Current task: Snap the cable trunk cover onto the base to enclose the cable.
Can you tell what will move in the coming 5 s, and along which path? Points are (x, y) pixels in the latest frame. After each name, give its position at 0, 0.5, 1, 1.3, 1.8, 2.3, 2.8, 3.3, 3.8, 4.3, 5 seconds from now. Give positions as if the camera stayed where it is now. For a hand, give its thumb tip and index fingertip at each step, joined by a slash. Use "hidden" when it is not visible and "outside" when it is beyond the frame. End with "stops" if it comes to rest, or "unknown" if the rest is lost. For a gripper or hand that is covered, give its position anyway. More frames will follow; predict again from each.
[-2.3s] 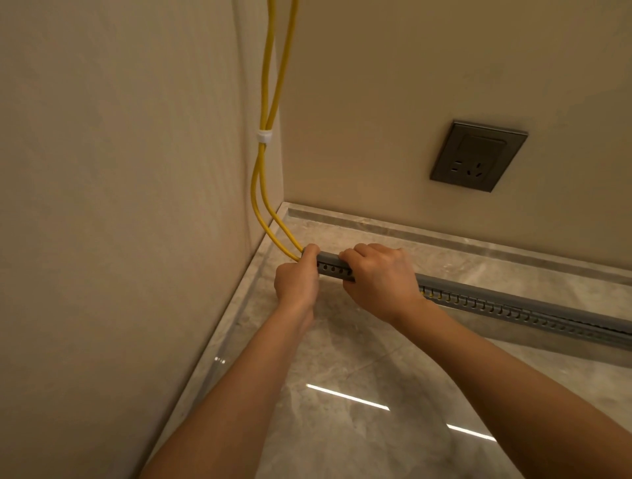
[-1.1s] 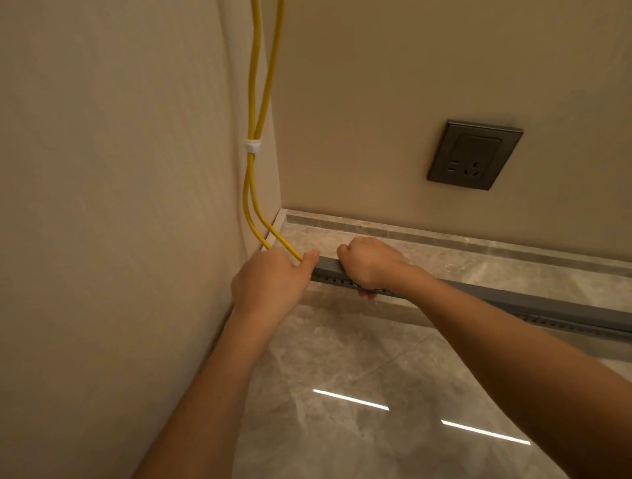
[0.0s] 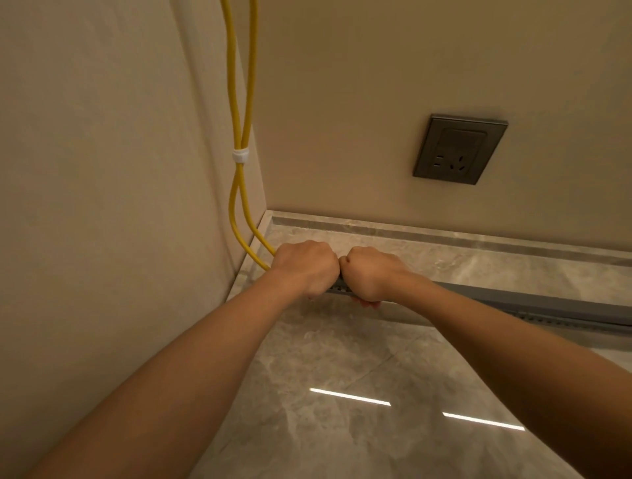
gray cable trunk cover: (479, 292) (502, 296) (501, 300) (501, 296) (499, 290) (524, 296) (521, 294) (524, 296) (525, 300) (563, 310) (565, 310)
gray slotted cable trunk base: (528, 318) (563, 323) (501, 317) (501, 312) (499, 303) (524, 310) (520, 309) (523, 310) (525, 313) (563, 325) (568, 326)
left hand: (322, 259)/(321, 269) (319, 253)/(321, 262) (328, 254)/(324, 252) (346, 254)/(331, 269) (380, 288)/(386, 272) (369, 298)/(377, 281) (370, 304)/(377, 283) (371, 296)/(384, 281) (401, 313)/(405, 290) (401, 318)/(407, 295) (407, 317)/(409, 299)
right hand: (353, 271)/(353, 287) (339, 257)/(351, 282) (399, 296)/(396, 275) (406, 287)/(405, 284) (405, 282)/(403, 275) (434, 295)/(429, 280) (436, 299)/(434, 287) (433, 300)/(429, 288) (423, 295)/(428, 287) (457, 306)/(458, 292) (462, 307)/(461, 298)

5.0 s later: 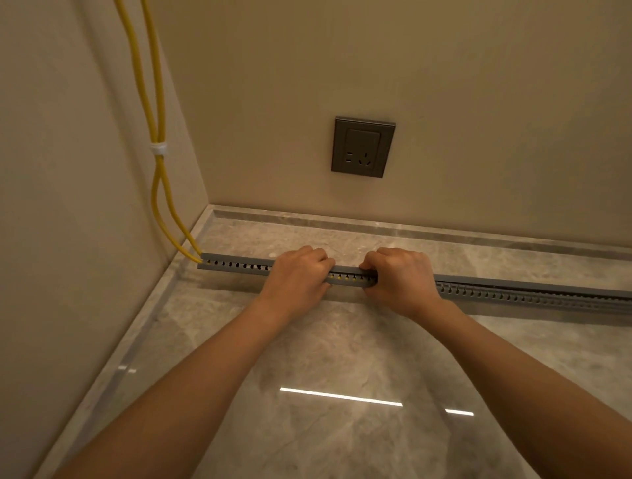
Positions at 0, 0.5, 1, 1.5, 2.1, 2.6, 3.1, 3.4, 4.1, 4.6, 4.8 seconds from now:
gray cable trunk cover: (444, 278) (448, 280) (478, 283) (477, 285) (476, 285) (412, 281) (419, 278) (422, 280) (518, 284) (450, 277) (449, 278)
gray slotted cable trunk base: (446, 290) (448, 292) (481, 297) (480, 297) (480, 298) (412, 292) (419, 289) (421, 289) (522, 295) (448, 288) (448, 289)
left hand: (324, 292)/(323, 275) (343, 299)/(345, 285) (346, 301)/(345, 282) (345, 300)/(347, 283) (367, 301)/(373, 292) (362, 313)/(368, 300) (389, 283)/(379, 273) (364, 310)/(370, 294) (404, 304)/(416, 289) (403, 308)/(415, 296) (402, 310)/(414, 297)
right hand: (370, 282)/(367, 273) (364, 281)/(368, 275) (397, 292)/(398, 273) (395, 296)/(396, 279) (388, 291)/(398, 279) (427, 303)/(428, 279) (436, 298)/(440, 281) (437, 300)/(441, 282) (438, 289)/(439, 273) (464, 301)/(466, 277) (466, 300)/(468, 280)

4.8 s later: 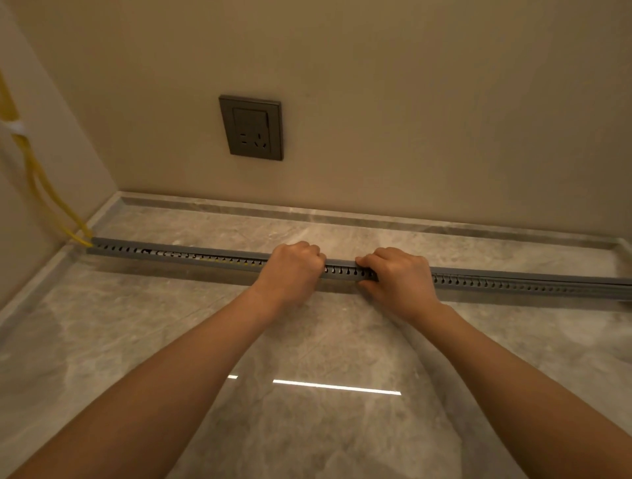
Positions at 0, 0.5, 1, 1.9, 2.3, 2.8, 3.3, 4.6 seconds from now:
gray cable trunk cover: (344, 263) (358, 262) (357, 268) (376, 267) (388, 269) (398, 268) (399, 265) (418, 271)
gray slotted cable trunk base: (343, 274) (357, 274) (358, 278) (375, 278) (387, 280) (398, 279) (399, 276) (419, 281)
left hand: (297, 296)/(304, 283) (341, 266)/(346, 255) (351, 266)/(350, 254) (359, 267)/(357, 260) (386, 271)/(381, 259) (379, 272)/(374, 266) (380, 270)/(377, 264) (412, 277)/(401, 269)
right hand: (363, 285)/(362, 264) (354, 279)/(361, 266) (373, 286)/(365, 263) (394, 290)/(393, 272) (391, 285)/(393, 270) (426, 290)/(419, 271) (422, 287)/(418, 269) (436, 291)/(437, 271)

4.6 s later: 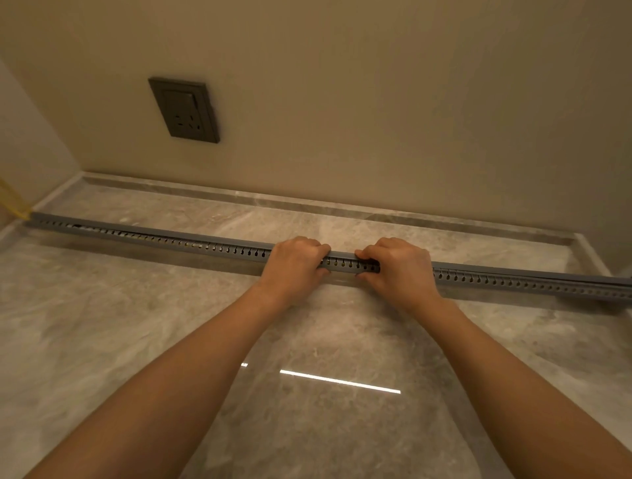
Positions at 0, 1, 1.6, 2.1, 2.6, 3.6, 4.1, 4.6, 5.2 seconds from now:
gray cable trunk cover: (341, 255) (286, 250) (285, 252) (284, 250) (289, 250) (308, 253) (329, 251) (346, 254) (355, 256)
gray slotted cable trunk base: (341, 266) (283, 260) (282, 262) (281, 260) (287, 260) (305, 263) (326, 261) (343, 263) (351, 267)
left hand: (331, 260)/(324, 253) (343, 264)/(346, 250) (342, 263)/(343, 251) (347, 259)/(346, 244) (329, 286)/(340, 269) (381, 267)/(367, 252) (396, 261)/(390, 253) (402, 258)/(399, 257) (408, 261)/(401, 259)
right hand: (360, 276)/(360, 256) (353, 270)/(357, 257) (356, 274)/(357, 257) (385, 284)/(383, 263) (380, 282)/(378, 263) (421, 288)/(422, 269) (417, 284)/(418, 263) (420, 275)/(418, 268) (423, 271)/(417, 263)

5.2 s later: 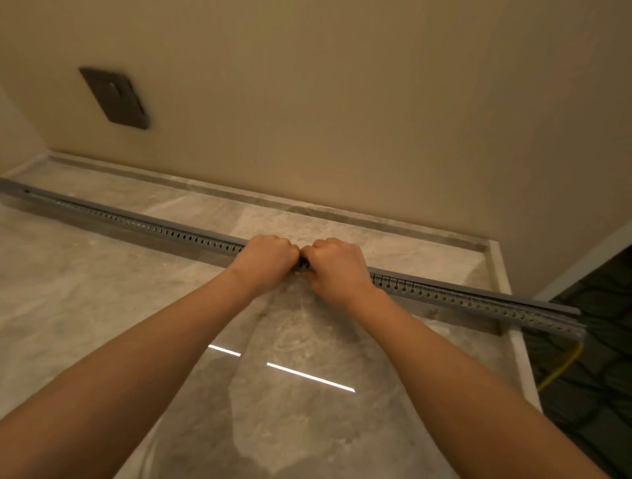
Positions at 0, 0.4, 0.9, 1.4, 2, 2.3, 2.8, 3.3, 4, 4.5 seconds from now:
gray cable trunk cover: (237, 240) (232, 241) (238, 239) (236, 241) (233, 248) (229, 242) (262, 247) (277, 251) stops
gray slotted cable trunk base: (232, 250) (227, 250) (234, 248) (231, 250) (229, 258) (226, 253) (264, 259) (277, 263) stops
left hand: (293, 250)/(293, 249) (293, 257)/(289, 250) (297, 258)/(291, 249) (296, 259)/(290, 251) (296, 265)/(289, 257) (290, 274)/(284, 245) (310, 267)/(312, 259) stops
right hand: (303, 260)/(302, 252) (302, 261)/(301, 250) (336, 275)/(341, 254) (334, 275)/(340, 258) (310, 267)/(314, 256) (309, 267)/(313, 252) (309, 266)/(313, 248) (327, 258)/(343, 276) stops

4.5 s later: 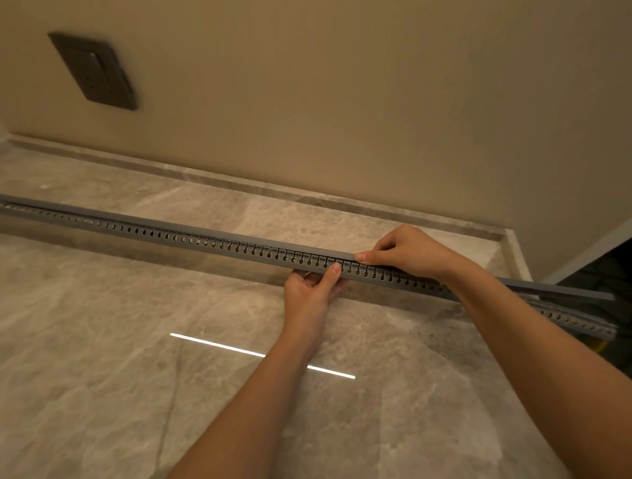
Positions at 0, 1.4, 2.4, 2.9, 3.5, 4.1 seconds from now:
gray cable trunk cover: (296, 247) (297, 243) (290, 239) (288, 236) (325, 246) (336, 254)
gray slotted cable trunk base: (296, 260) (297, 255) (284, 249) (283, 247) (323, 259) (334, 267)
left hand: (336, 266)/(329, 258) (335, 262)/(340, 268) (358, 258)/(355, 247) (359, 258)/(357, 246) (399, 268)/(397, 259) (413, 271)/(403, 263)
right hand: (353, 253)/(368, 270) (358, 272)/(363, 252) (396, 287)/(402, 263) (403, 276)/(412, 257) (401, 274)/(409, 258) (418, 283)/(418, 265)

